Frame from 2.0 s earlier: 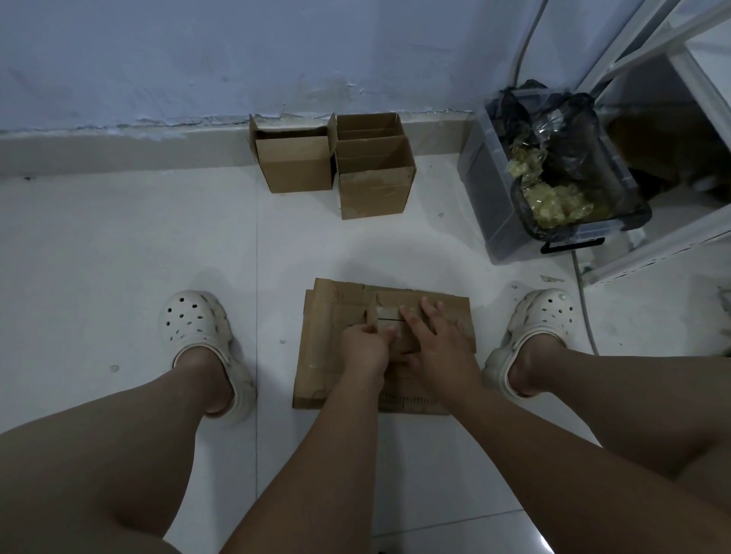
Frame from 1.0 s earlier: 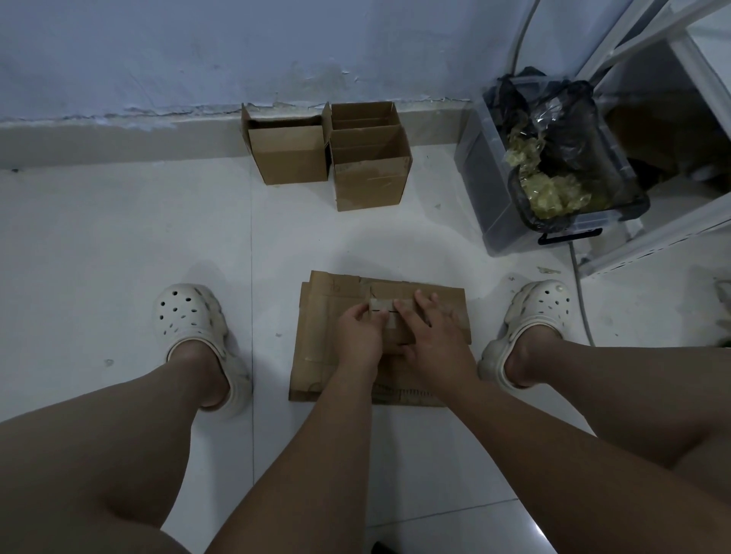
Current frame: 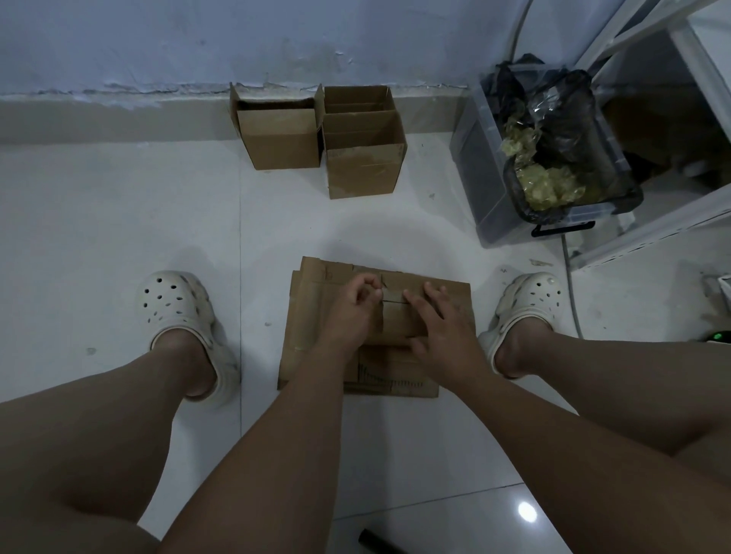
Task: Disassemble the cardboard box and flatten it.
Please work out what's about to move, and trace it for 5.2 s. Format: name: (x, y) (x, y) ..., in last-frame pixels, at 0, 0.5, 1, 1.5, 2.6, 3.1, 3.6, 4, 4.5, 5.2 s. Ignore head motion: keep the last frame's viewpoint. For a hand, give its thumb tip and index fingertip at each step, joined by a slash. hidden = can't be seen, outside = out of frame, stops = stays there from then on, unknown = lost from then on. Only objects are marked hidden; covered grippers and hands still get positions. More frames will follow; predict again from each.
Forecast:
small taped cardboard box: (418, 313) (436, 310) (439, 311) (446, 316) (412, 317) (409, 319) stops
left hand: (381, 288)/(385, 289) (387, 290)/(394, 289) (394, 290)/(402, 281) (404, 294)/(410, 298) (385, 303)/(361, 309) (378, 302)/(363, 312) (378, 302)/(355, 302) (376, 301)/(353, 302) (375, 303)/(352, 301) (402, 336)/(412, 303)
right hand: (411, 336)/(408, 288) (412, 333)/(427, 281) (416, 335)/(431, 286) (423, 340)/(439, 292) (447, 311)/(445, 317) (442, 313)/(442, 319) (441, 311)/(446, 321) (444, 316)/(449, 320) (443, 323)/(442, 325) (445, 330)/(436, 326)

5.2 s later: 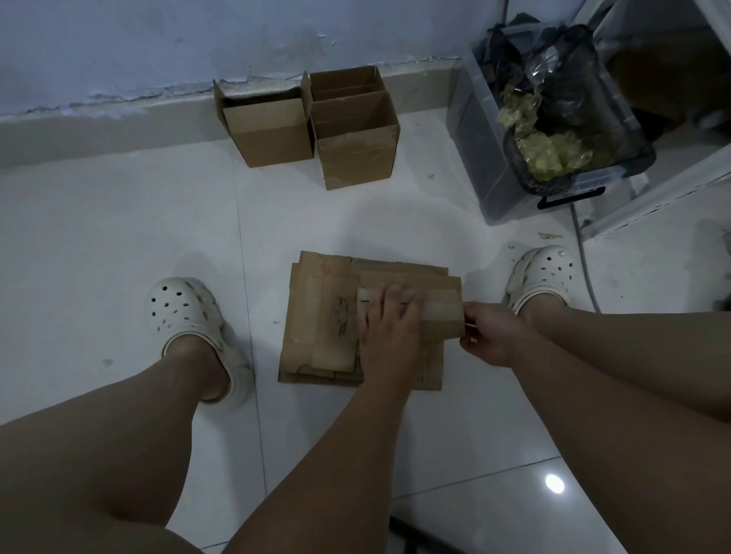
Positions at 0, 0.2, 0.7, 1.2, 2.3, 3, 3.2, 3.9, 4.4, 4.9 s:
strip of packing tape: (427, 300) (427, 300) (427, 300) (427, 300) (427, 300) (412, 299) (407, 297) (405, 296) (405, 294) (416, 293)
left hand: (409, 325)/(416, 290) (435, 324)/(429, 293) (430, 329)/(424, 297) (428, 318)/(422, 289) (432, 325)/(425, 294) (432, 321)/(439, 284) (432, 351)/(438, 311) (433, 355)/(439, 316) (433, 298)/(435, 310) (427, 297)/(427, 313)
right hand: (453, 314)/(444, 311) (457, 301)/(446, 314) (446, 300)/(436, 308) (453, 302)/(439, 299) (466, 296)/(459, 308) (465, 290)/(459, 297) (466, 293)/(459, 299) (453, 299)/(451, 302) (446, 304)/(441, 302) (449, 298)/(445, 301)

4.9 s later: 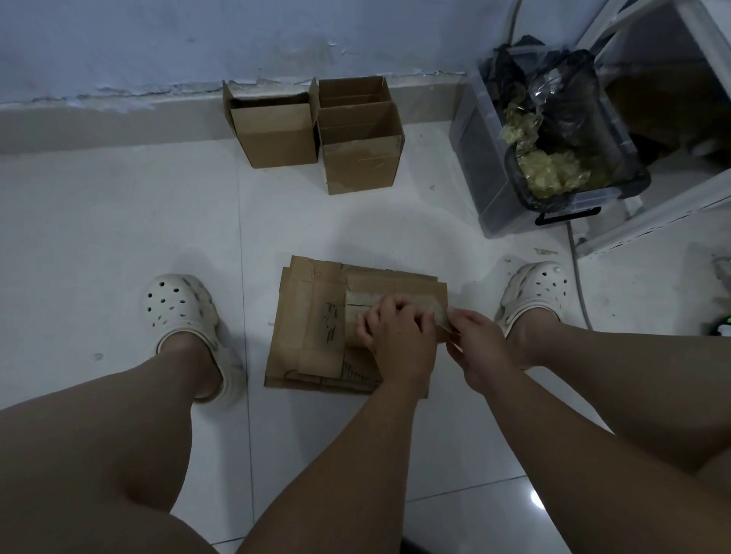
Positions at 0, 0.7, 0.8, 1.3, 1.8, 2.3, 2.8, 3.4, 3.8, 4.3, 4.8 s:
small taped cardboard box: (396, 311) (395, 311) (396, 312) (396, 311) (394, 311) (389, 308) (386, 313) (375, 319) (375, 318) (375, 316) (369, 316)
strip of packing tape: (416, 302) (416, 305) (416, 306) (419, 305) (418, 311) (401, 308) (390, 312) (377, 316) (376, 314) (384, 313) (382, 314)
left hand: (424, 306)/(423, 322) (426, 312)/(422, 322) (425, 312)/(422, 321) (424, 319)/(425, 322) (430, 331)/(423, 345) (416, 328)/(414, 339) (426, 323)/(406, 346) (413, 333)/(376, 335) (401, 326)/(390, 336) (410, 325)/(401, 340) (389, 319)/(386, 332)
right hand: (446, 308)/(441, 311) (440, 316)/(436, 319) (439, 316)/(434, 320) (440, 314)/(436, 320) (442, 311)/(438, 318) (427, 302)/(429, 304) (420, 320)/(423, 305) (410, 313)/(423, 284) (420, 305)/(428, 295) (438, 320)/(419, 313) (407, 331)/(404, 310)

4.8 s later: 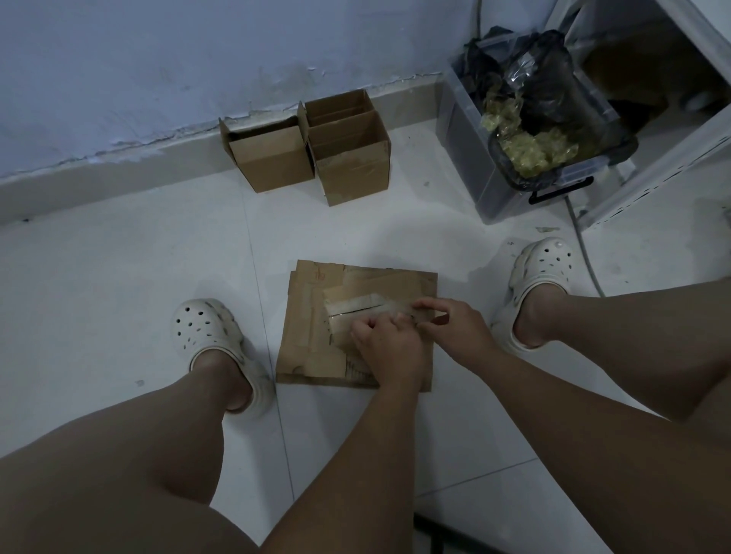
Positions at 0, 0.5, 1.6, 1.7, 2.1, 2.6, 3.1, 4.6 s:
strip of packing tape: (388, 307) (387, 307) (378, 303) (377, 303) (360, 303) (335, 292) (310, 297) (301, 280)
left hand: (395, 311)/(393, 323) (396, 312)/(397, 326) (382, 303)/(389, 311) (379, 303)/(387, 308) (355, 294)/(370, 295) (316, 276)/(332, 283) (251, 285)/(282, 288) (302, 288)/(298, 282)
right hand: (414, 321)/(410, 301) (423, 311)/(428, 318) (402, 296)/(402, 269) (404, 305)/(395, 274) (393, 315)/(373, 281) (375, 312)/(356, 279) (370, 311)/(370, 274) (367, 314)/(368, 274)

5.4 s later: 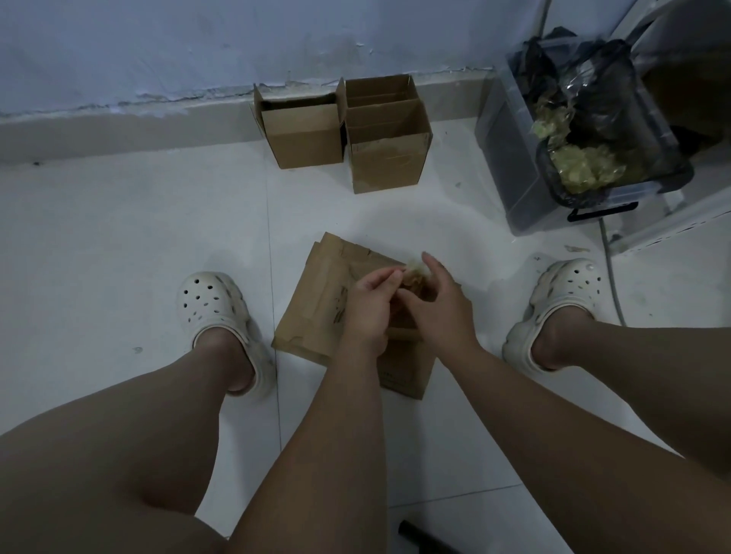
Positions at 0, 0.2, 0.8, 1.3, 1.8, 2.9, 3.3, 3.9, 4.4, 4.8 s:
small taped cardboard box: (391, 308) (391, 308) (391, 308) (391, 308) (391, 308) (391, 308) (391, 308) (391, 308) (393, 293) (384, 292)
strip of packing tape: (413, 278) (407, 273) (399, 286) (444, 306) (440, 295) (475, 221) (541, 156) (560, 140) hidden hidden
left hand: (399, 275)/(408, 268) (393, 276)/(403, 272) (367, 266)/(366, 259) (354, 263)/(350, 257) (385, 265)/(384, 260) (380, 263)/(382, 256) (378, 258)/(379, 250) (376, 256)/(382, 249) (365, 256)/(366, 246) (322, 268)/(325, 261)
right hand: (400, 284)/(424, 249) (403, 275)/(403, 275) (410, 276)/(425, 284) (442, 289)/(461, 294) (446, 279)/(443, 287) (485, 226)/(479, 215) (541, 150)/(539, 158) (559, 164)/(538, 160) (436, 263)/(436, 253) (421, 282)/(438, 253)

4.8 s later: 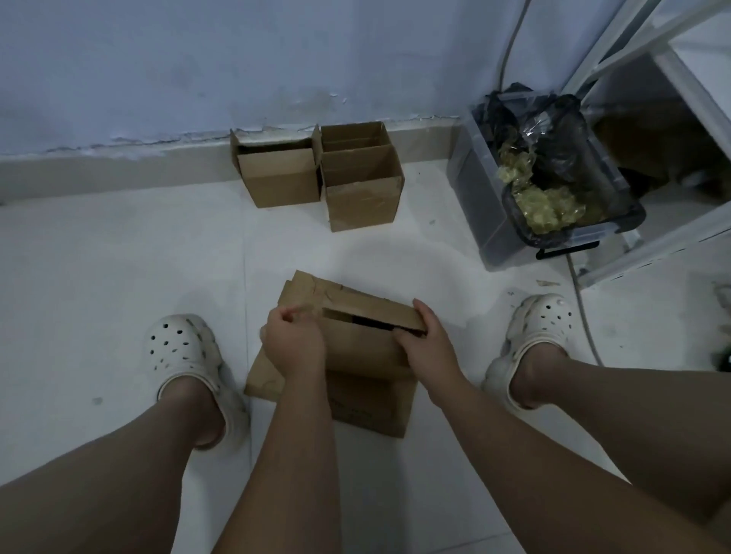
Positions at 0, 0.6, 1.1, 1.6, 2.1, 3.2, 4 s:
small taped cardboard box: (360, 335) (382, 341) (373, 324) (337, 254) (352, 293) (352, 359) (380, 353)
left hand: (295, 313)/(299, 306) (378, 348)/(347, 294) (343, 315)/(346, 311) (258, 250)/(308, 234) (275, 310)/(300, 301) (337, 400)/(338, 395) (378, 283)/(374, 267)
right hand: (396, 325)/(413, 294) (390, 318)/(403, 322) (384, 312)/(399, 307) (399, 293)/(380, 244) (368, 315)/(392, 261) (407, 373)/(421, 323) (406, 346)/(400, 315)

